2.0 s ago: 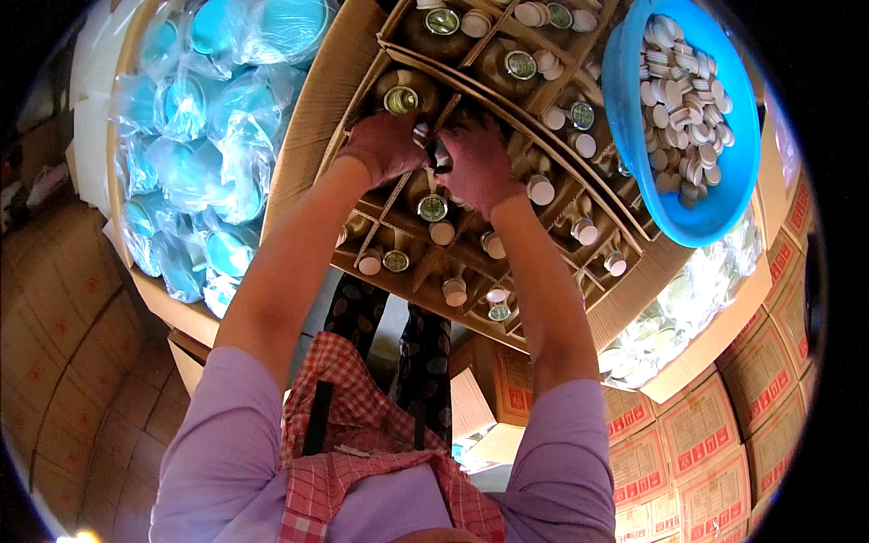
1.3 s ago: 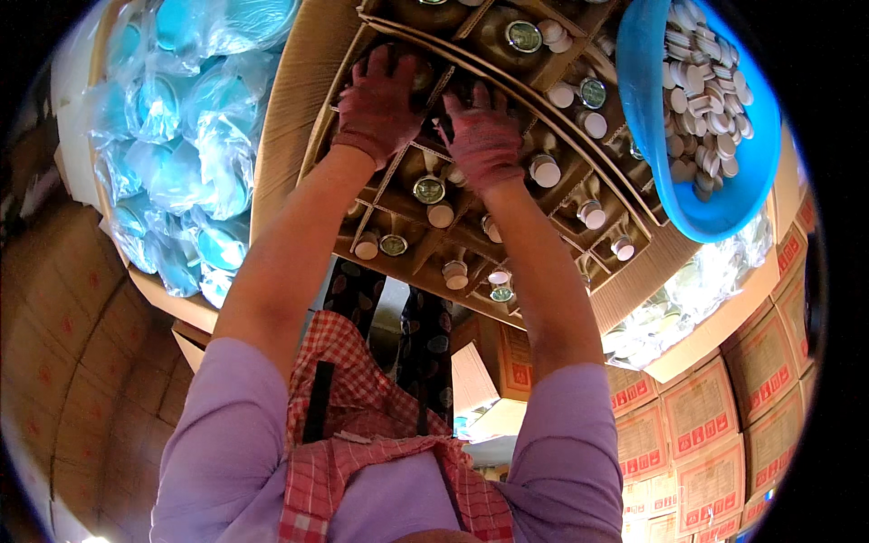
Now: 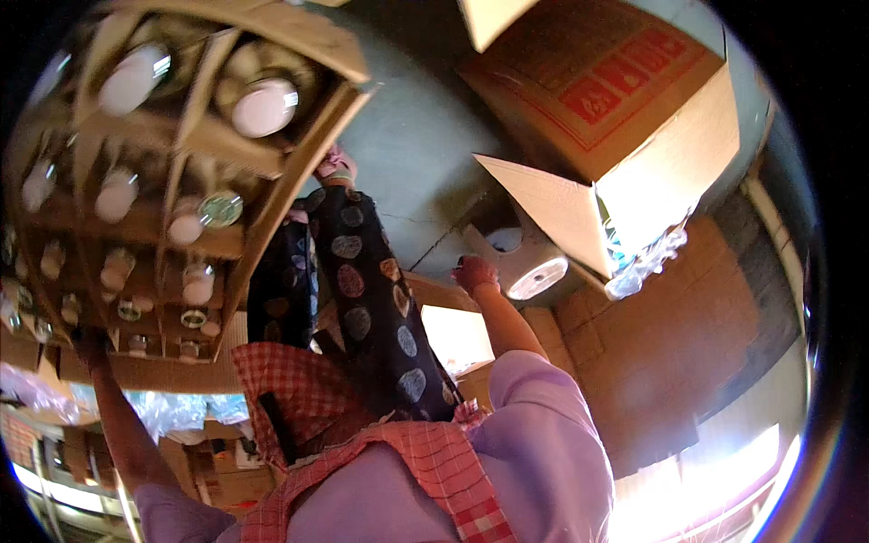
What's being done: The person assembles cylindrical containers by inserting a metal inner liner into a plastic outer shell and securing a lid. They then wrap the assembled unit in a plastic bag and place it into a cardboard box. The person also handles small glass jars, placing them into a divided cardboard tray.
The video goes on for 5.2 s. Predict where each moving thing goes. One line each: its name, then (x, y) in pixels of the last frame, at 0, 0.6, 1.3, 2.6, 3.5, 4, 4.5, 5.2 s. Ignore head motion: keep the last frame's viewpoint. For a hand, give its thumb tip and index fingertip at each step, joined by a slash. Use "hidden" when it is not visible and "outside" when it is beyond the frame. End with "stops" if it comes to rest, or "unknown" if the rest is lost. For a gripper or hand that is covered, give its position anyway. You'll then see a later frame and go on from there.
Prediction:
left hand: (103, 332)/(96, 327) (85, 322)/(61, 311) (103, 313)/(80, 303) (174, 279)/(127, 293) (248, 328)/(196, 337) (232, 331)/(187, 337) (238, 327)/(190, 329) (229, 323)/(190, 317)
right hand: (455, 272)/(463, 266) (450, 281)/(453, 279) (482, 249)/(488, 248) (425, 58)/(430, 48) outside (422, 6)/outside (430, 5)/outside (422, 77)/(445, 58)

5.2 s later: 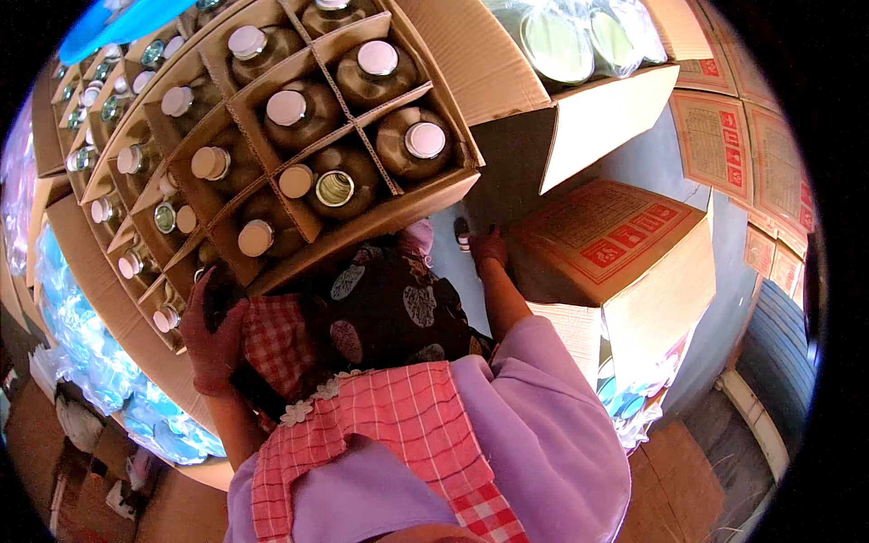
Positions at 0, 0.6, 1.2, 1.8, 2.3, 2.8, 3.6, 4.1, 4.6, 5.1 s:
blue and white cylindrical plastic shell: hidden hidden hidden hidden hidden (181, 475) (181, 475) (181, 475) (187, 451) (182, 518)
clear plastic bag: hidden hidden hidden hidden hidden (179, 478) (179, 478) (179, 478) (181, 450) (158, 528)
small white cap: (464, 242) (407, 166) (250, 11) hidden hidden hidden hidden hidden hidden hidden
left hand: (243, 304)/(216, 270) (266, 288)/(231, 253) (273, 299)/(238, 261) (247, 302)/(213, 263) (242, 292)/(211, 258) (196, 378)/(164, 377) (250, 407)/(239, 405) (278, 429)/(266, 427) (193, 443)/(179, 449) outside/(168, 540)
right hand: (474, 235)/(495, 228) (440, 240)/(443, 240) (252, 4)/outside outside outside (219, 90)/(222, 75) (268, 298)/(257, 282) (287, 294)/(271, 275) (292, 295)/(277, 272) (220, 391)/(209, 372)

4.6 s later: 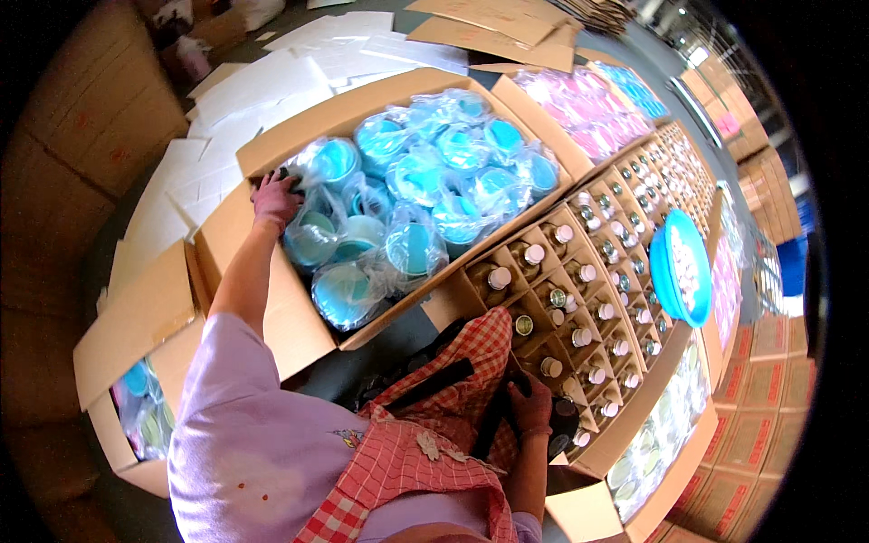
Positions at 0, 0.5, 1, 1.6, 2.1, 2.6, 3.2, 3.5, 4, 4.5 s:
blue and white cylindrical plastic shell: (296, 187) (285, 165) outside (541, 362) (539, 373) (550, 387) (545, 372) (552, 353) (554, 347) (559, 353)
clear plastic bag: (296, 176) (279, 103) (575, 441) (566, 335) (723, 335) (633, 372) (600, 394) stops
round blue lid with black center: hidden (272, 114) (437, 171) (617, 284) (608, 289) (627, 340) (596, 295) (595, 288) (592, 286) (620, 259)
shiny metal inner liner: (578, 271) (578, 271) (578, 271) (578, 271) (578, 271) (578, 271) (578, 271) (578, 271) (578, 271) (591, 318)
left hand: (296, 197)/(291, 171) (231, 100)/(242, 101) (487, 466)/(591, 414) (540, 340)/(562, 302) (539, 322)/(562, 313) (509, 389)/(540, 338) (521, 161)/(612, 183) (528, 181)/(601, 189) (597, 278)/(604, 212) (617, 260)/(611, 220)
right hand: (511, 385)/(520, 373) (510, 350)/(510, 336) (504, 347)/(470, 321) (622, 356)/(615, 324) (756, 421)/(759, 416) (666, 372)/(677, 356) (637, 323)/(641, 288) (624, 311)/(628, 271) (614, 287)/(609, 253) (583, 320)/(604, 309)

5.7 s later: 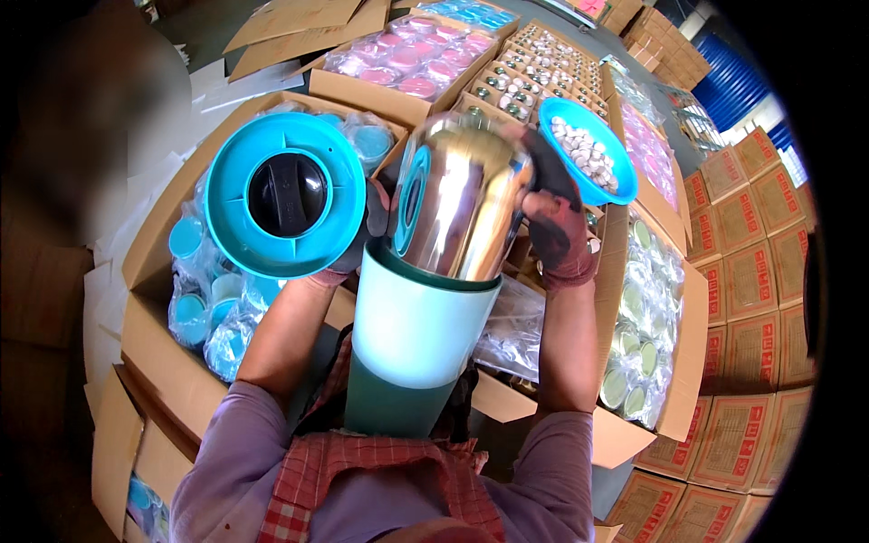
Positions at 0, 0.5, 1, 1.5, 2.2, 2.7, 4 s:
blue and white cylindrical plastic shell: (414, 346) (414, 346) (410, 339) (415, 339) (413, 337) (412, 335) (411, 329)
round blue lid with black center: (285, 194) (364, 148) (441, 256) (450, 255) (448, 254) (436, 244) (431, 245)
shiny metal inner liner: (459, 197) (411, 278) hidden hidden hidden hidden hidden
left hand: (378, 176)/(377, 136) (307, 147)/(326, 123) (418, 285)/(423, 227) (421, 272)/(436, 228) (439, 284)/(441, 241) (413, 274)/(423, 235) (361, 211)/(399, 218)
right hand: (528, 200)/(519, 130) (449, 276)/(441, 254) (479, 207)/(463, 220) (519, 207)/(474, 188) (548, 237)/(503, 184) (532, 244)/(492, 194) (498, 246)/(458, 229)

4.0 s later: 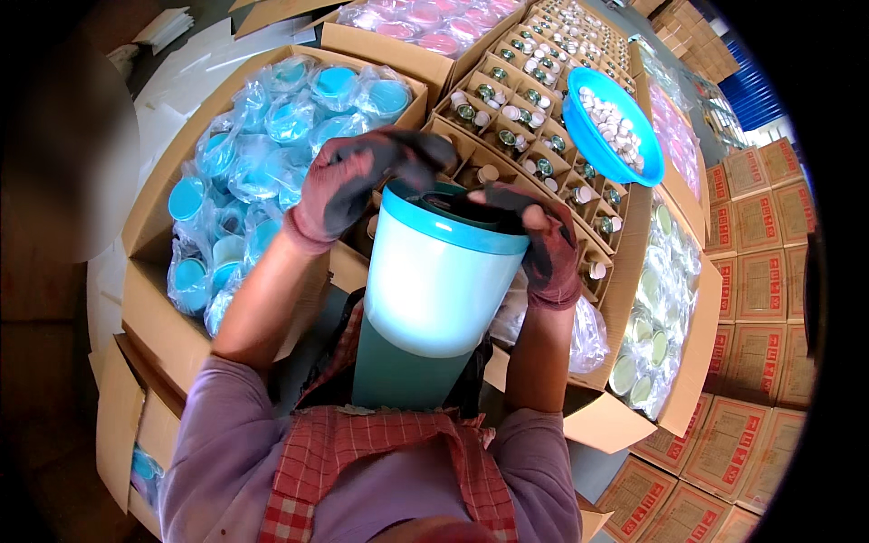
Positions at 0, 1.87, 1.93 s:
blue and white cylindrical plastic shell: (428, 305) (378, 341) (370, 333)
round blue lid with black center: (455, 214) (401, 280) (393, 257)
left hand: (375, 174)/(418, 182) (334, 272)/(345, 252) (326, 273)/(338, 260)
right hand: (532, 222)/(485, 198) (422, 320)/(443, 263) (443, 253)/(462, 209)

